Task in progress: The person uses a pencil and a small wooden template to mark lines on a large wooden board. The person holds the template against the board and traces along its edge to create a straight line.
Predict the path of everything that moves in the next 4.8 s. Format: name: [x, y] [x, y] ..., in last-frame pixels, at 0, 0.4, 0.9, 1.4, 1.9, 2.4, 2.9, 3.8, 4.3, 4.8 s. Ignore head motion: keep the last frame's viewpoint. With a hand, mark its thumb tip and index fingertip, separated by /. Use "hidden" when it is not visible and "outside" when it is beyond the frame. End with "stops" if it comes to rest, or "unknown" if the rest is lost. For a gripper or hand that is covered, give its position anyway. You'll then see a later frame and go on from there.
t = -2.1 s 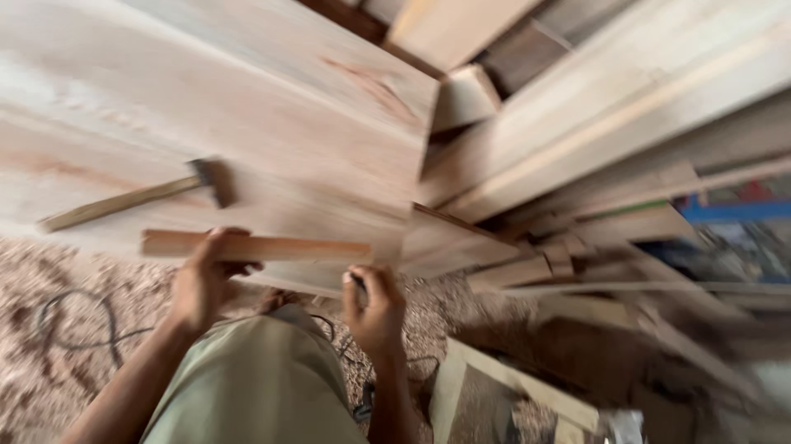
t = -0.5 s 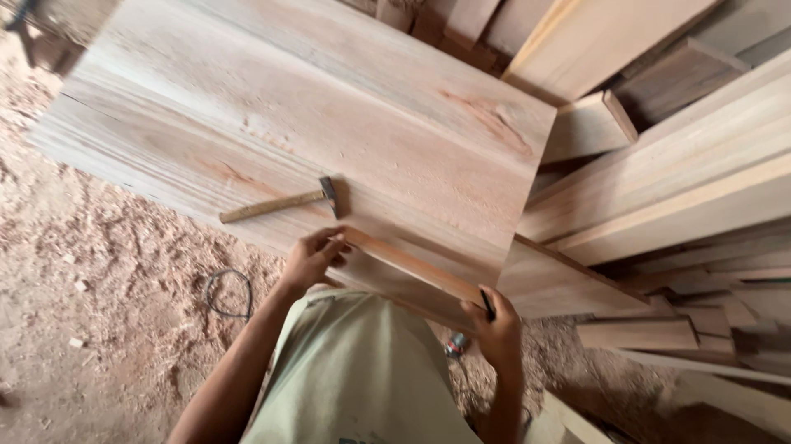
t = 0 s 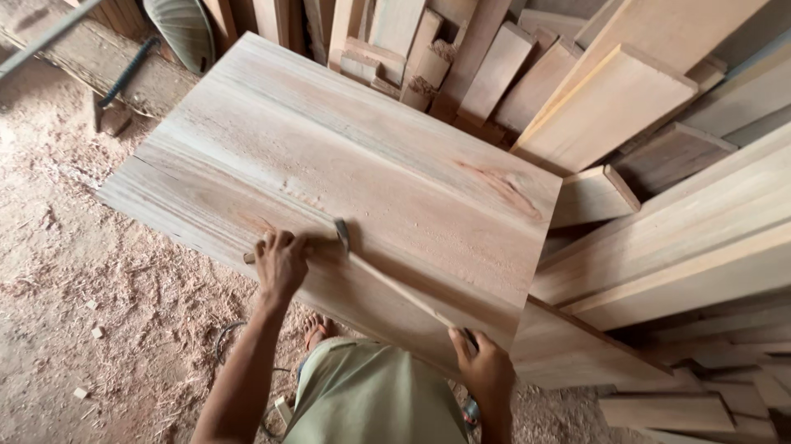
narrow wooden template strip: [402, 291] [413, 292] [427, 305] [469, 338] [470, 360] [454, 358] [445, 348] [440, 346] stops
black pencil: [471, 339] [480, 347] [519, 378] [589, 419] [560, 410] [532, 401] [531, 400] [516, 394] stops
left hand: [303, 243]/[306, 239] [336, 258]/[330, 240] [351, 271]/[345, 243] [382, 303]/[373, 279] [399, 333]/[390, 322] [399, 334]/[391, 326] [384, 337]/[373, 321] stops
right hand: [453, 334]/[466, 337] [466, 337]/[470, 333] [498, 366]/[505, 348] [552, 400]/[573, 374] [549, 397]/[549, 385] [519, 393]/[525, 384] [522, 391]/[521, 384] [508, 391]/[508, 382] [511, 394]/[509, 384] [507, 389]/[514, 378]

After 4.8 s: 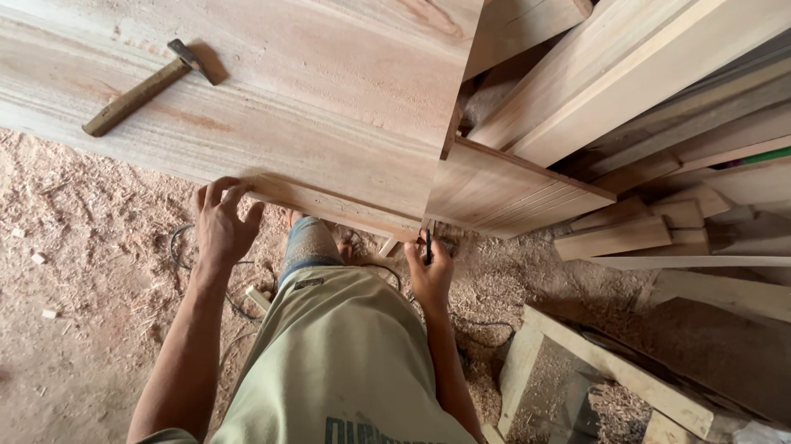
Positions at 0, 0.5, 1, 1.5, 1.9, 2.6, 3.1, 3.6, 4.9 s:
right hand: [413, 247]/[423, 236] [411, 241]/[420, 233] [412, 241]/[417, 238] [423, 235]/[424, 234] stops

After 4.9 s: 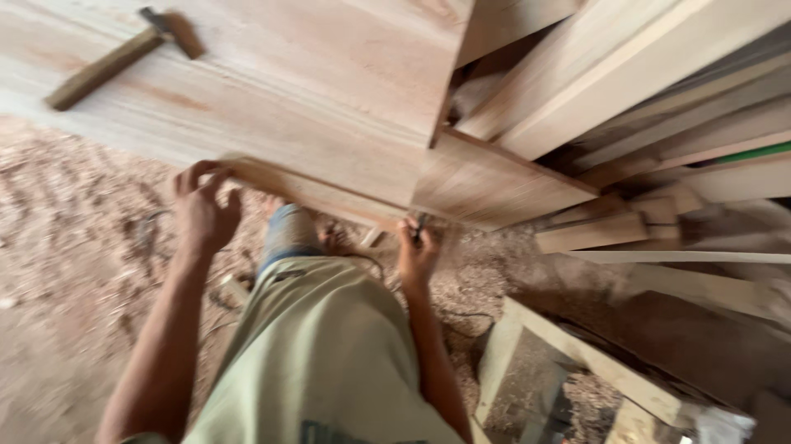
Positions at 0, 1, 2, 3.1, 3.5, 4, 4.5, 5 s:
left hand: [232, 195]/[227, 176] [234, 204]/[214, 179] [245, 201]/[217, 173] [250, 184]/[216, 187] [251, 177]/[237, 176] [261, 182]/[210, 175] [260, 183]/[217, 173] [261, 181]/[217, 171]

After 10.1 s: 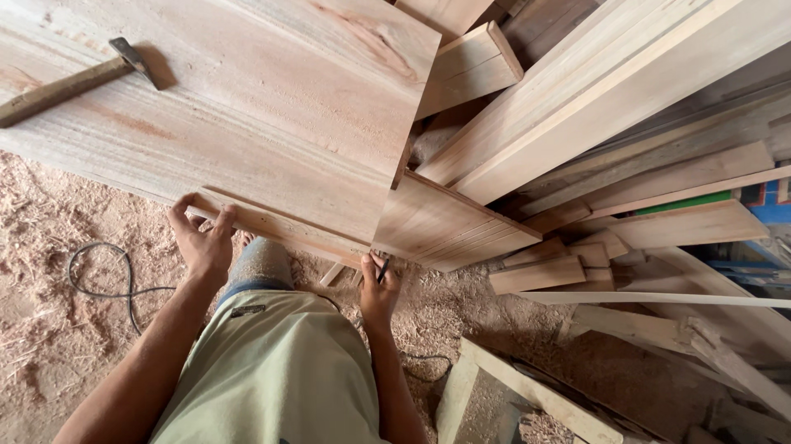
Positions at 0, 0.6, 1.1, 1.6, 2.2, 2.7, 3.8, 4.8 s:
left hand: [232, 210]/[190, 197] [232, 212]/[190, 195] [233, 212]/[189, 193] [232, 209]/[188, 193] [236, 210]/[189, 192] [237, 210]/[189, 192] [236, 207]/[187, 188] [226, 218]/[174, 204]

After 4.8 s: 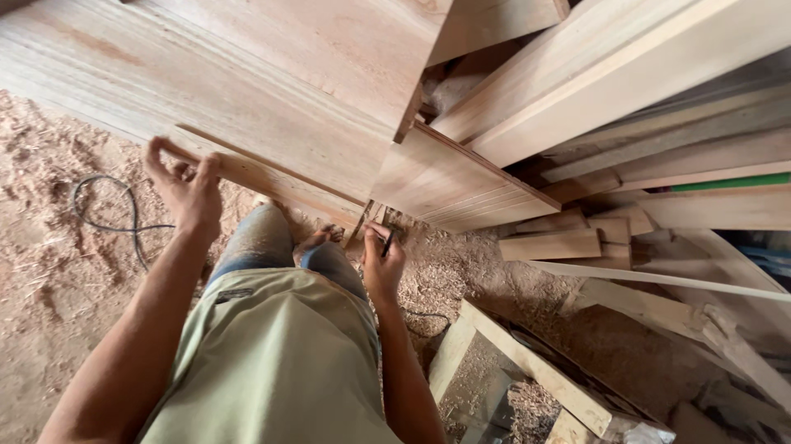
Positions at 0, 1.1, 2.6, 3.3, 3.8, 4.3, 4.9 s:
right hand: [368, 232]/[366, 224] [375, 228]/[370, 219] [355, 229]/[368, 207] [364, 229]/[371, 216] stops

